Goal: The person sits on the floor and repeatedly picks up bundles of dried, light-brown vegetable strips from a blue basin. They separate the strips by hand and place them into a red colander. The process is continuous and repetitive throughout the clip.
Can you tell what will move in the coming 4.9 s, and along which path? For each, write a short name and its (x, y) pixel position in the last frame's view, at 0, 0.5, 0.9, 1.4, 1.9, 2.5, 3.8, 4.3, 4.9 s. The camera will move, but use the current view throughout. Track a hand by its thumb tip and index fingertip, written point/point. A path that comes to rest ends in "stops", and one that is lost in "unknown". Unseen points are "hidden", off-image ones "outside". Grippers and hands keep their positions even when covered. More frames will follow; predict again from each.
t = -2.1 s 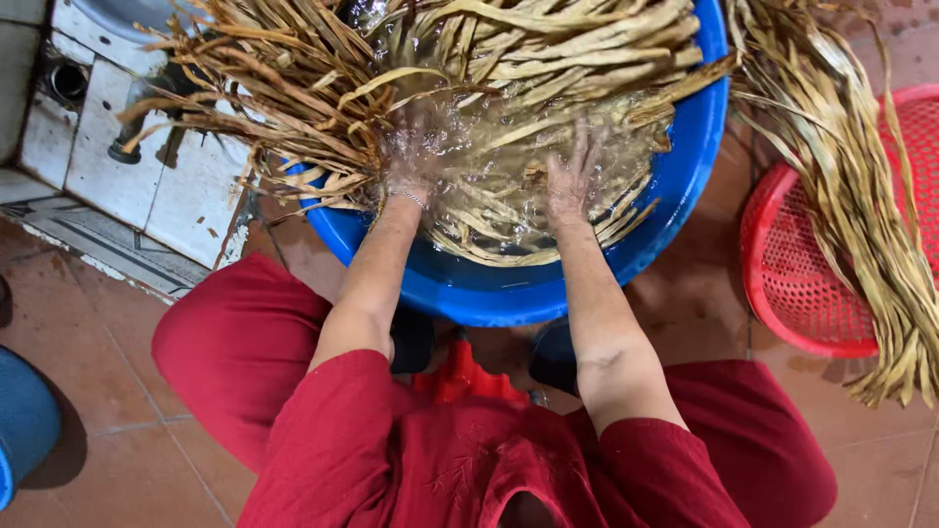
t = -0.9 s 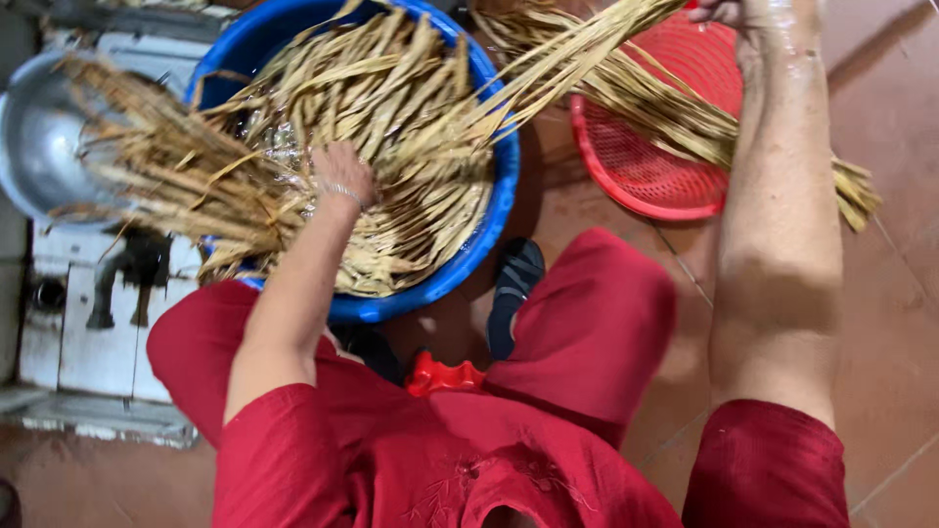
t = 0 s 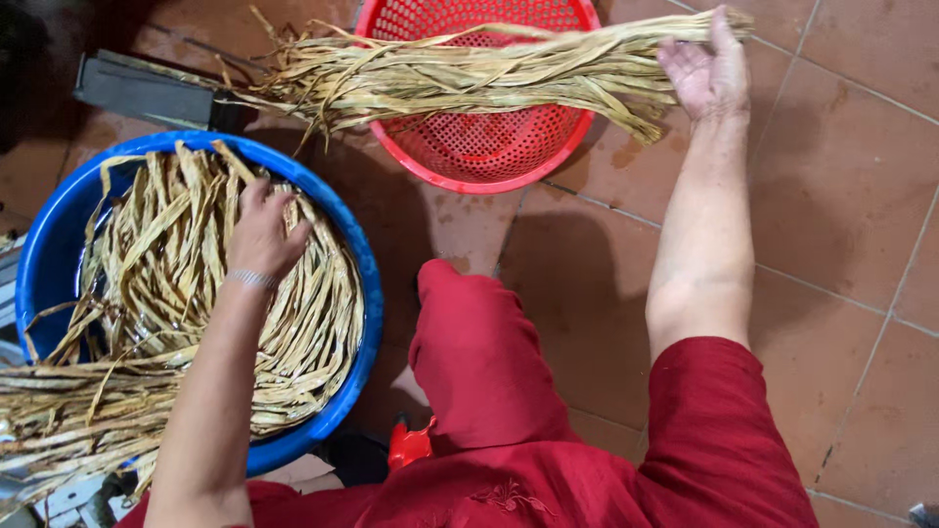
bunch of light-brown vegetable strips: hidden hidden hidden hidden (259, 202) (293, 163) (305, 178) (365, 209) (260, 198)
left hand: (312, 223)/(292, 193) (322, 304)/(304, 289) (303, 278)/(291, 268) (267, 254)/(273, 252) (256, 188)/(269, 178) (299, 183)/(300, 193) (287, 273)/(280, 253) (276, 239)/(270, 225) (296, 261)/(288, 237)
right hand: outside/(698, 4) (623, 56)/(619, 57) unknown

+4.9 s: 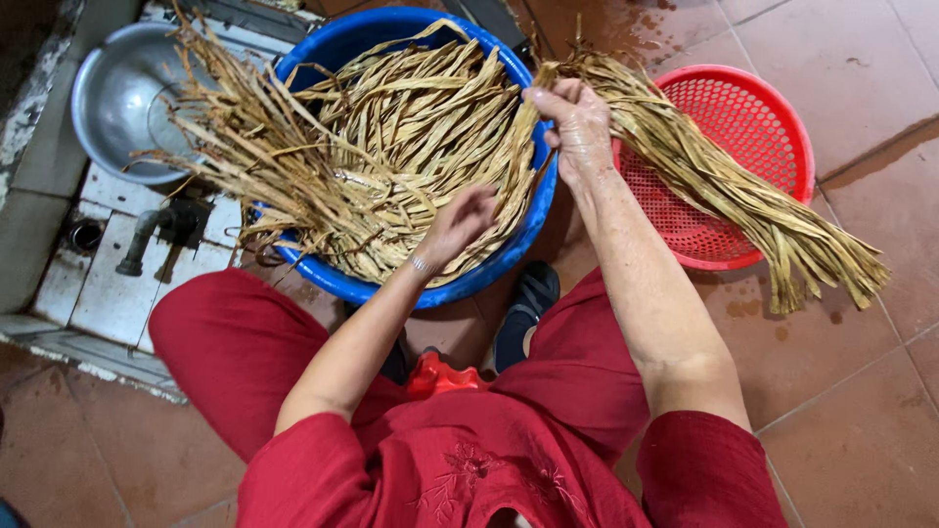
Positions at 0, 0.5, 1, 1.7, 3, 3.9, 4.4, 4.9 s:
bunch of light-brown vegetable strips: (525, 154) (499, 150) (531, 112) (578, 164) (607, 190) (563, 222) (540, 181) (608, 90)
left hand: (488, 210)/(493, 190) (490, 118)/(500, 129) (531, 102)/(538, 111) (546, 205)/(541, 205) (372, 251)/(377, 243) (433, 159)/(436, 162) (496, 151)/(498, 146) (603, 100)/(595, 88)
right hand: (535, 94)/(550, 96) (505, 105)/(494, 112) (544, 74)/(525, 87) (690, 46)/(684, 50) (778, 87)/(764, 101) (551, 106)/(545, 124) (526, 77)/(528, 86) (625, 50)/(606, 57)

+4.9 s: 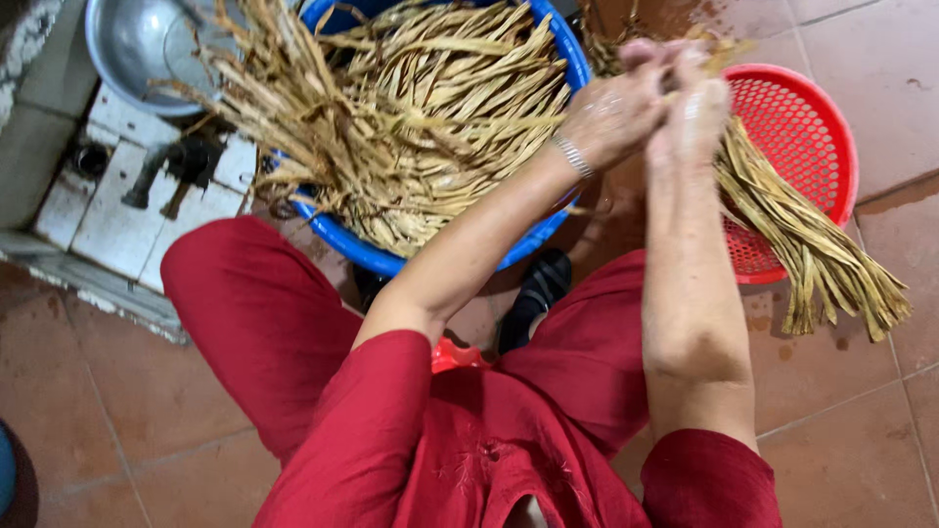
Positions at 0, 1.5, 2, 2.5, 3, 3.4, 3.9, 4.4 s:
bunch of light-brown vegetable strips: (668, 81) hidden (631, 189) (599, 189) (604, 174) (601, 172) stops
left hand: (660, 91)/(652, 77) (410, 222)/(412, 211) (486, 158)/(483, 147) (511, 135)/(520, 129) (561, 120)/(572, 117) (583, 80)/(591, 99) (588, 90)/(583, 95) (596, 85)/(598, 94)

